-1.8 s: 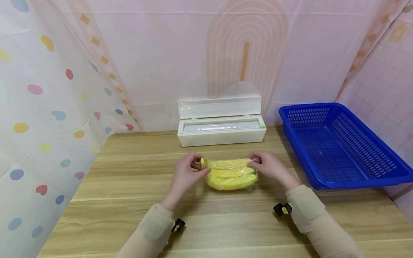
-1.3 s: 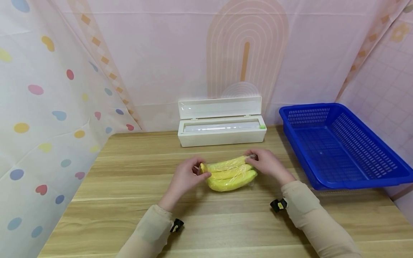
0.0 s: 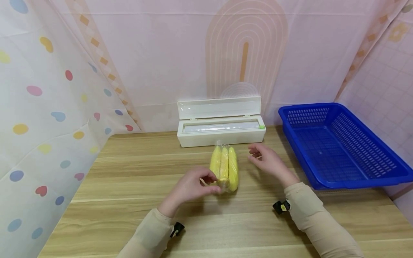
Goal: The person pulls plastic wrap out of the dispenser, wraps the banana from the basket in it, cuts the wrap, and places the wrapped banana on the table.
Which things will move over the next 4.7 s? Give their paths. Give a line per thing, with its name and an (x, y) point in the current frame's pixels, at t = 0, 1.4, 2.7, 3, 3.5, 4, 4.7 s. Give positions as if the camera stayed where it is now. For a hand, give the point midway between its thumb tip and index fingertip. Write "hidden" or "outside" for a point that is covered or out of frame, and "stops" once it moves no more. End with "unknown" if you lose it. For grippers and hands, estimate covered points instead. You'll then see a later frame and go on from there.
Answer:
left hand: (209, 185) (206, 152) (209, 149) (209, 151) (210, 157) (210, 160) (212, 161)
right hand: (239, 152) (226, 155) (224, 147) (225, 148) (228, 154) (233, 155) (233, 155)

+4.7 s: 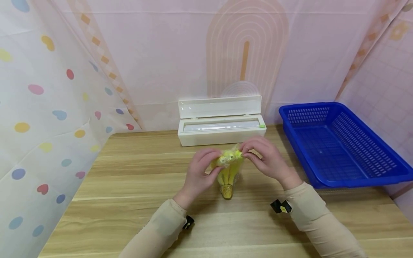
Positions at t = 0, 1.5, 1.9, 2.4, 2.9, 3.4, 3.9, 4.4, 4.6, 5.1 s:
right hand: (233, 154) (227, 154) (227, 154) (226, 154) (223, 158) (223, 161) (223, 156) (222, 149) (220, 150) (215, 153)

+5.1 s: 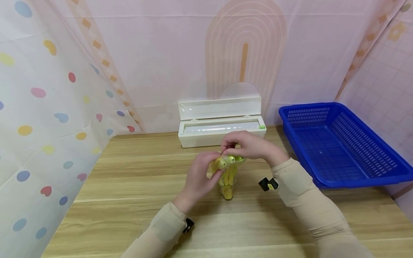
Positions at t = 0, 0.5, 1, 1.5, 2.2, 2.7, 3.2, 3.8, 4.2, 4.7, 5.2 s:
plastic-wrapped bunch of yellow bananas: (228, 171) (229, 172) (229, 172) (228, 172) (231, 174) (233, 176) (234, 178) (233, 176) (231, 173) stops
left hand: (213, 162) (218, 168) (216, 164) (213, 161) (219, 163) (220, 164) (222, 168) (220, 161) (219, 160) (220, 162) (219, 164)
right hand: (214, 154) (214, 155) (215, 148) (230, 158) (227, 154) (227, 153) (226, 155) (227, 151) (227, 152) (227, 156) (228, 158)

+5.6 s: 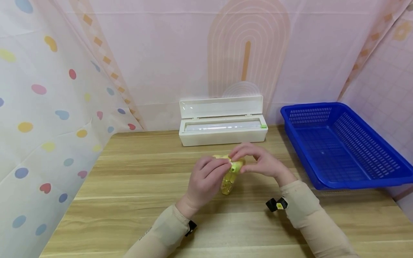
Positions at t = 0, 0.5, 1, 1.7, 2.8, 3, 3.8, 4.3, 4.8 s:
plastic-wrapped bunch of yellow bananas: (230, 173) (227, 171) (227, 171) (227, 172) (227, 172) (226, 171) (225, 168) (224, 168) (223, 157)
left hand: (220, 166) (210, 170) (213, 170) (214, 167) (211, 166) (208, 164) (203, 161) (200, 161) (193, 159)

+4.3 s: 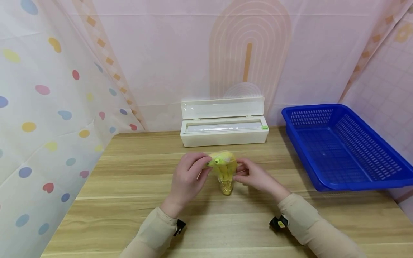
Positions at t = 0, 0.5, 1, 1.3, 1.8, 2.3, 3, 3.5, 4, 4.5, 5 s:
plastic-wrapped bunch of yellow bananas: (225, 168) (224, 158) (223, 148) (223, 145) (223, 144) (223, 145) (225, 149) (225, 145) (226, 144) (219, 143) (218, 143)
left hand: (201, 162) (194, 159) (190, 157) (191, 158) (190, 161) (186, 161) (188, 162) stops
right hand: (224, 169) (227, 162) (232, 153) (235, 151) (237, 151) (240, 149) (240, 152) (241, 150) (241, 149) (236, 157) (235, 155)

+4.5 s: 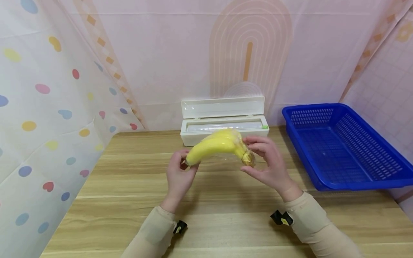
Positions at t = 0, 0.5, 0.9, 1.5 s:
left hand: (186, 159) (190, 160) (190, 159) (194, 155)

